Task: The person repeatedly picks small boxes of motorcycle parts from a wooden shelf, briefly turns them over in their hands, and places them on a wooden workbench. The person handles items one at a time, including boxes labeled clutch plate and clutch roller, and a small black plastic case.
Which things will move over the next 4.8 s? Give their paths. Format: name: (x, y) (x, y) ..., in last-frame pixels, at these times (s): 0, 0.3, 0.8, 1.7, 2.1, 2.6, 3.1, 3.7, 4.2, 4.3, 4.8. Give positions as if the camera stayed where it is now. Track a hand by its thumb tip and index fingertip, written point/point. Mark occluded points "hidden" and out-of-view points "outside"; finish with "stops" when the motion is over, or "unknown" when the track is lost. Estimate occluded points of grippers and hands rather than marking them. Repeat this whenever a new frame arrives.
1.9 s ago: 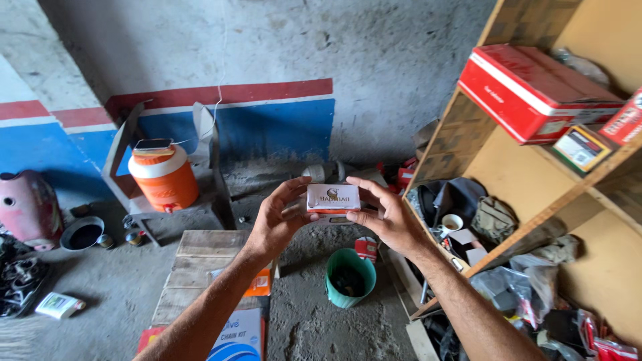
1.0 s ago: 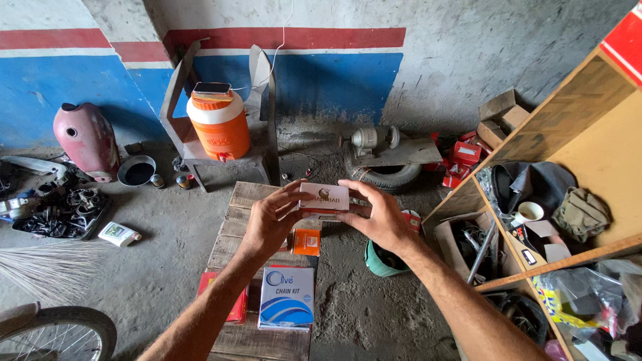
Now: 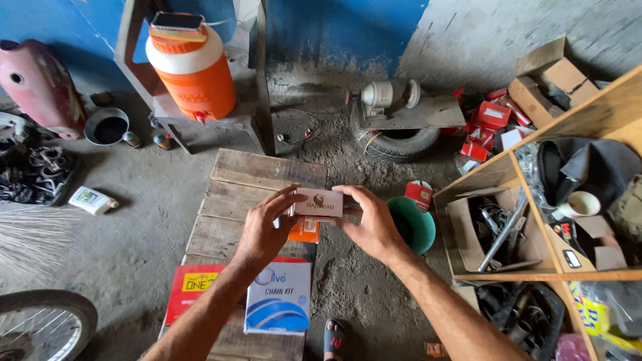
white Badshah box with gold logo: (318, 203) (312, 194) (306, 194) (305, 195) (296, 202) stops
left hand: (298, 219)/(303, 197) (290, 211)/(300, 189) (288, 213)/(291, 191) (288, 212)/(287, 194) (289, 214)/(286, 194) (288, 213)/(278, 190) (290, 209)/(276, 179) (323, 198)/(301, 149) (378, 200)/(353, 131) (398, 207)/(373, 131) (550, 264)/(536, 169)
right hand: (331, 221)/(334, 189) (323, 211)/(327, 184) (321, 208)/(318, 188) (315, 206)/(316, 189) (311, 208)/(320, 187) (317, 205)/(327, 184) (331, 201)/(346, 176) (390, 178)/(423, 138) (514, 198)/(579, 142) (548, 209)/(623, 150) outside

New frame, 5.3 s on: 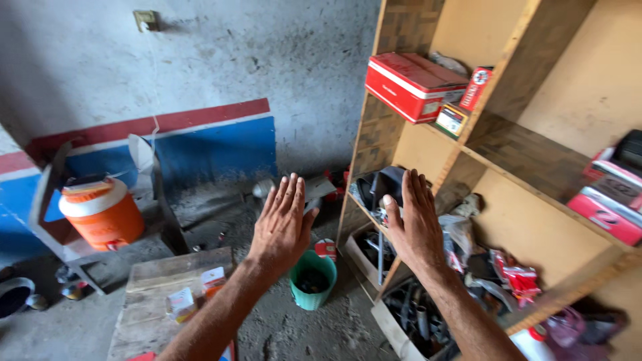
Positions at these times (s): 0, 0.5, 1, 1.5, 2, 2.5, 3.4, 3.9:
left hand: (314, 210)/(298, 178) (363, 217)/(350, 182) (407, 228)/(394, 192) (447, 228)/(436, 189) (463, 216)/(455, 178) (473, 196)/(472, 164) (508, 192)/(513, 160) (532, 198)/(541, 165)
right hand: (387, 198)/(410, 169) (444, 211)/(474, 182) (491, 225)/(527, 199) (522, 230)/(570, 204) (530, 227)/(589, 204) (530, 214)/(593, 200) (556, 218)/(625, 215) (569, 213)/(639, 214)

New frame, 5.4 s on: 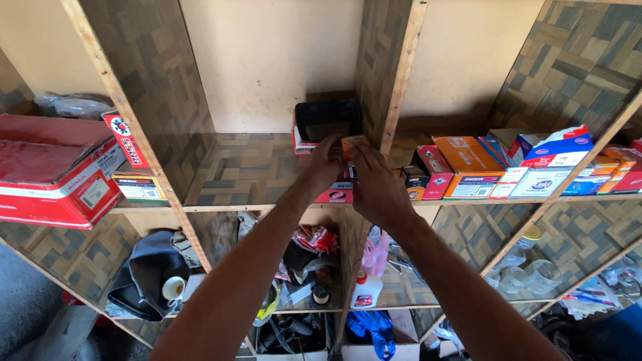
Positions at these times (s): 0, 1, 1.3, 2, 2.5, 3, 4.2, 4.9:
small orange parts box: (353, 146) (292, 185) (259, 207) (206, 247) (200, 261) (186, 278) (145, 346) outside
left hand: (350, 161)/(347, 136) (278, 195)/(277, 183) (254, 228)/(246, 198) (212, 267)/(191, 247) (203, 284)/(191, 242) (189, 293)/(179, 256) outside/(131, 349) outside
right hand: (358, 185)/(355, 147) (295, 204)/(302, 176) (273, 223)/(274, 186) (217, 266)/(221, 223) (207, 288)/(211, 238) (202, 297)/(193, 251) (168, 354)/(151, 328) outside

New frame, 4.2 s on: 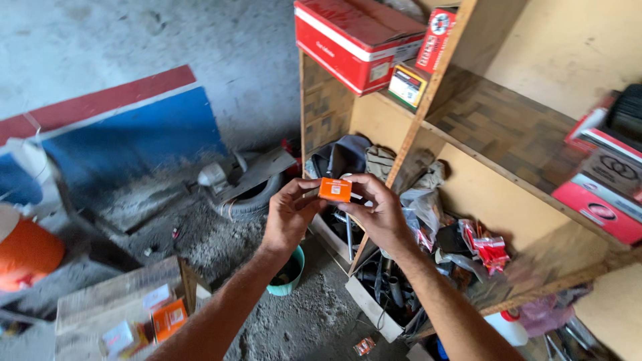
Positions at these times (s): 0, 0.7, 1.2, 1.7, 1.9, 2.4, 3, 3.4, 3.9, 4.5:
small orange parts box: (335, 190) (250, 226) (194, 256) (129, 296) (109, 313) (113, 323) (146, 320) (174, 318) (185, 321) (186, 323)
left hand: (323, 205)/(320, 186) (244, 242)/(236, 228) (192, 272)/(184, 259) (132, 315)/(124, 303) (111, 330)/(104, 318) (100, 356)/(102, 331) (135, 355)/(130, 329) (163, 340)/(148, 324) (176, 335)/(162, 321) (174, 335)/(158, 323)
right hand: (340, 205)/(343, 182) (266, 237)/(258, 216) (213, 265)/(202, 243) (147, 303)/(136, 282) (128, 320)/(117, 298) (128, 328)/(117, 310) (158, 323)/(151, 309) (181, 322)/(179, 309) (191, 324)/(188, 314) (191, 317)/(192, 309)

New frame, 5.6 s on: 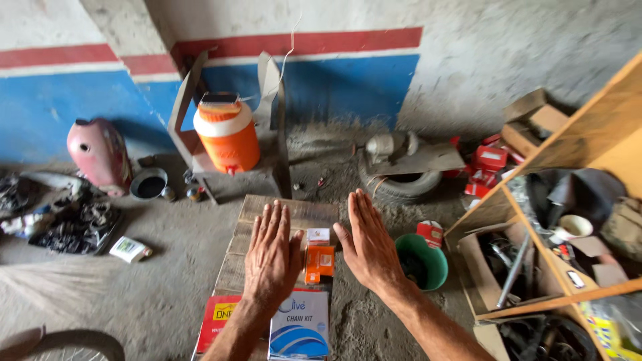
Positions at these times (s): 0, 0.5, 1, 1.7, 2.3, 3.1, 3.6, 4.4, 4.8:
left hand: (299, 234)/(283, 205) (336, 205)/(315, 168) (472, 211)/(453, 157) outside outside outside outside outside outside
right hand: (339, 228)/(356, 194) (397, 215)/(427, 172) (567, 238)/(638, 191) outside outside unknown

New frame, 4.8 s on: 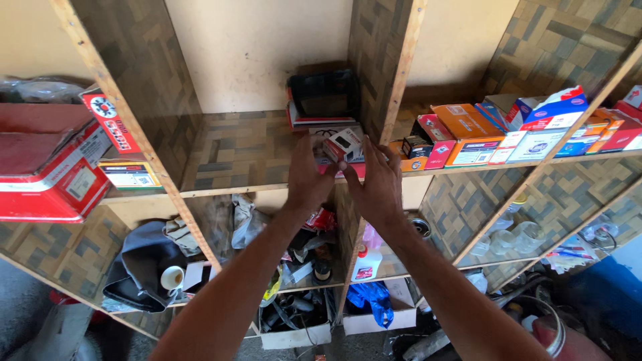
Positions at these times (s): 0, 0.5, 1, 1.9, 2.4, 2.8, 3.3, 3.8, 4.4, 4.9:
small white and red Reccon box: (342, 146) (323, 152) (305, 170) (265, 187) (281, 188) (297, 186) (294, 195) (259, 235) (165, 335) outside
left hand: (339, 163)/(324, 140) (322, 174)/(306, 152) (300, 196)/(287, 149) (264, 217)/(244, 174) (281, 220)/(250, 176) (295, 219)/(261, 178) (295, 226)/(256, 188) (259, 265)/(217, 226) (184, 351)/(127, 308) outside
right hand: (344, 167)/(367, 137) (322, 171)/(340, 135) (315, 192)/(312, 147) (280, 211)/(268, 159) (295, 208)/(276, 159) (310, 207)/(288, 158) (306, 213)/(280, 168) (275, 248)/(243, 200) (207, 333)/(168, 260) outside/(107, 325)

